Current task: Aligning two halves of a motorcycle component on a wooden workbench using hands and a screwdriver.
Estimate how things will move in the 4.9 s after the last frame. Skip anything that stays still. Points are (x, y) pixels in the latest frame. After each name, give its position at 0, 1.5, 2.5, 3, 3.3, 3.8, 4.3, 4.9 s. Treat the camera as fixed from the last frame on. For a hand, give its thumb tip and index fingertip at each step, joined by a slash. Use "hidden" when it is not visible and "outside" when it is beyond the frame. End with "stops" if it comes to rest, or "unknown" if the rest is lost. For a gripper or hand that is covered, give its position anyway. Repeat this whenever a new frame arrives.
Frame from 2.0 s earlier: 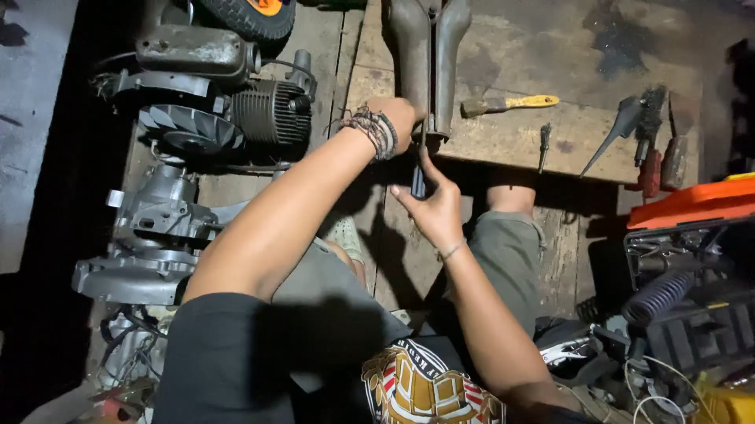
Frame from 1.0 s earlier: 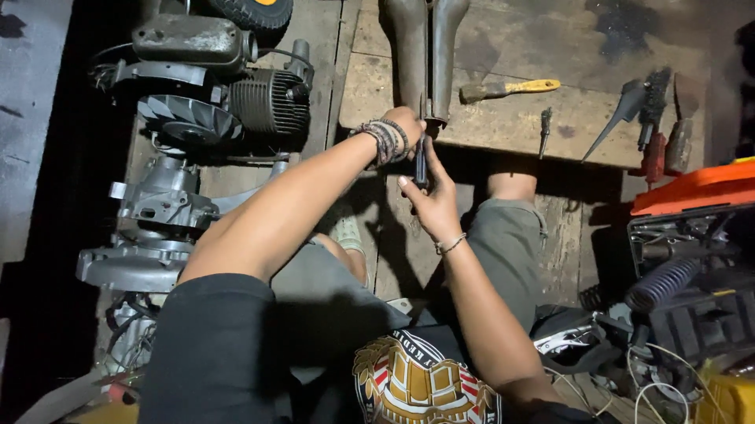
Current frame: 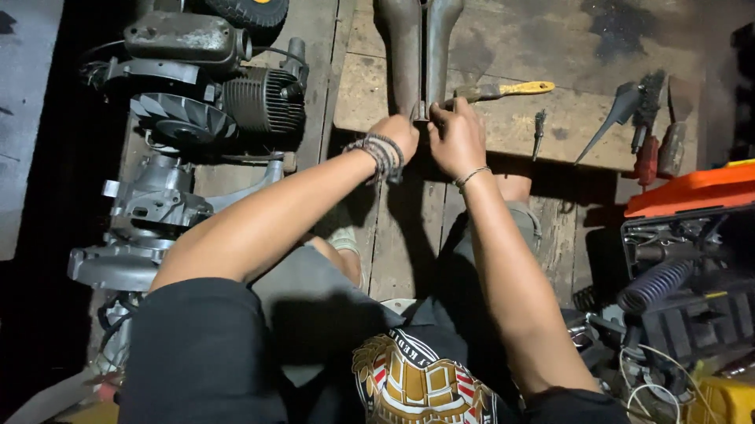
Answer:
black-handled screwdriver-like tool: (408, 124) hidden hidden hidden (411, 140) (396, 139) (389, 114) (389, 114)
left hand: (414, 126)/(407, 142) (415, 129)/(404, 143) (407, 119)/(399, 132) (407, 110)/(402, 122) (406, 148)/(400, 156) (393, 145)/(384, 151) (391, 122)/(375, 122) (400, 89)/(394, 80)
right hand: (432, 128)/(431, 111) (421, 143)/(434, 112) (424, 138)/(431, 109) (427, 139)/(434, 110) (429, 140)/(435, 109) (431, 143)/(435, 111) (431, 147)/(434, 114) (430, 192)/(439, 162)

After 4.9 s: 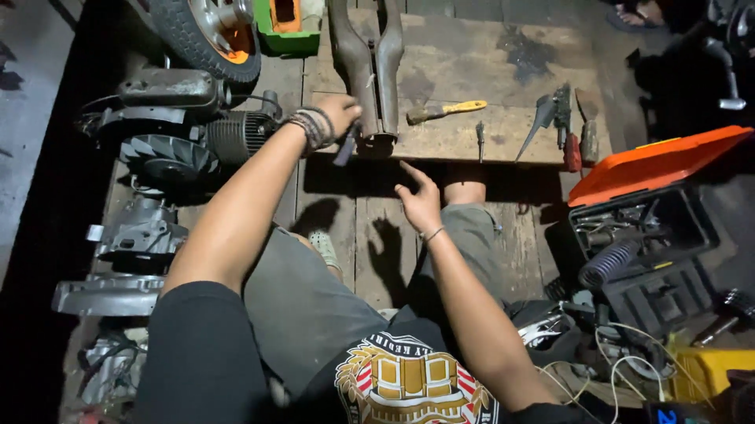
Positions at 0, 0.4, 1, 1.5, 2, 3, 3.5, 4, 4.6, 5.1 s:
black-handled screwdriver-like tool: (354, 127) (417, 161) (403, 134) (430, 52) (457, 72) (405, 125) (399, 115) (398, 103) (397, 105) (397, 97)
left hand: (360, 105)/(355, 101) (431, 135)/(428, 127) (392, 100)/(386, 97) (354, 136)/(335, 116) (350, 151)/(337, 125) (374, 126)/(364, 106) (382, 125)/(366, 108) stops
right hand: (397, 188)/(400, 162) (422, 173)/(425, 166) (400, 143)/(407, 135) (425, 50)/(435, 26) (461, 85)/(434, 48) (409, 140)/(400, 121) (400, 133)/(396, 115) (396, 121)/(392, 108) (399, 104)/(390, 99) (394, 105)/(394, 105)

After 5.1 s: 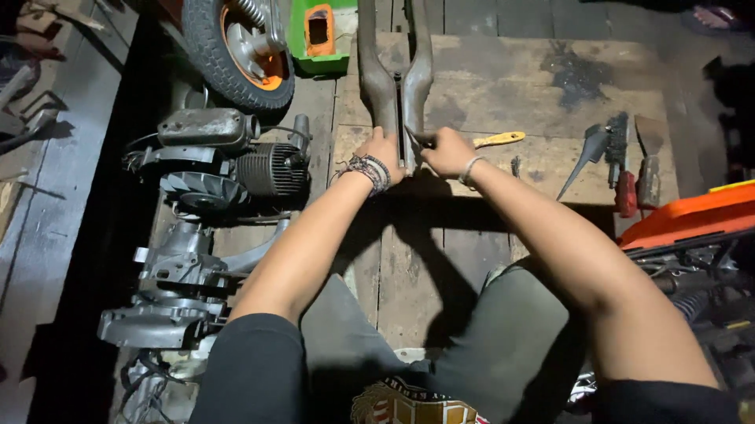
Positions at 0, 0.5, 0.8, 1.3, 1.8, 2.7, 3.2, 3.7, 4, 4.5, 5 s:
black-handled screwdriver-like tool: (422, 141) (421, 145) (421, 163) (425, 178) (426, 186) (423, 184) (423, 178) (421, 180) (421, 175) (417, 172) (423, 181)
right hand: (419, 150)/(419, 148) (413, 158)/(420, 150) (415, 180)/(421, 172) (419, 197)/(423, 180) (419, 209)/(421, 196) (415, 204)/(419, 186) (417, 197)/(420, 180) (418, 204)/(419, 183) (420, 196)/(422, 181) (416, 196)/(419, 177) (420, 200)/(426, 188)

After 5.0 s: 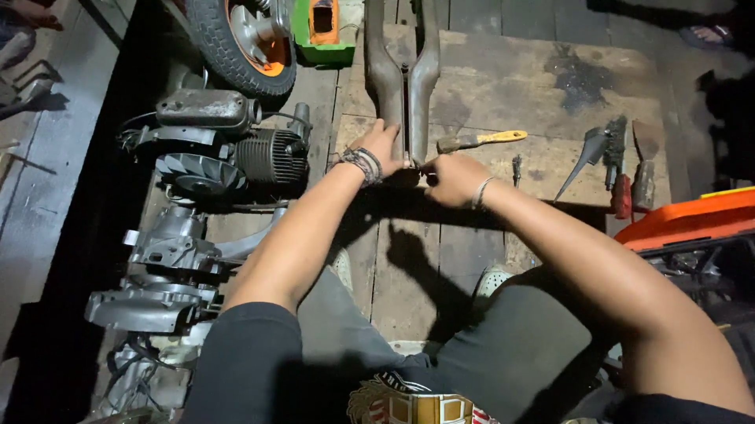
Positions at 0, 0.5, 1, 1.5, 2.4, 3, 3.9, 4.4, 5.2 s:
black-handled screwdriver-like tool: (427, 174) (430, 161) (428, 169) (430, 171) (429, 171) (429, 169) (428, 167) (435, 170) (433, 146)
left hand: (409, 163)/(395, 128) (378, 161)/(379, 130) (386, 170)/(395, 141) (391, 170)/(401, 142) (391, 169)/(396, 144) (390, 169)/(401, 136) (392, 169)/(403, 141) (390, 168)/(396, 145) (403, 158)/(393, 131)
right hand: (424, 192)/(429, 181) (428, 181)/(429, 159) (427, 191)/(427, 170) (431, 192)/(427, 167) (434, 196)/(432, 172) (431, 192)/(429, 170) (432, 191)/(431, 166) (435, 188)/(431, 164) (425, 139)/(422, 134)

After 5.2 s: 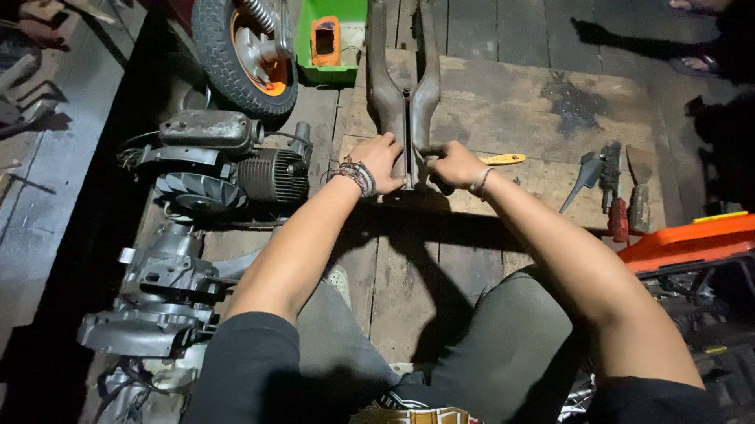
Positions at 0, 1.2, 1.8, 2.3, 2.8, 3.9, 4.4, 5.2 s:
black-handled screwdriver-like tool: (434, 171) (429, 181) (427, 182) (427, 184) (426, 180) (428, 192) stops
right hand: (426, 164)/(424, 159) (423, 197)/(425, 185) (419, 203)/(432, 194) (421, 202)/(430, 197) (422, 196)/(431, 190) (422, 213)/(428, 204) (423, 210)/(429, 203) (423, 210)/(435, 200)

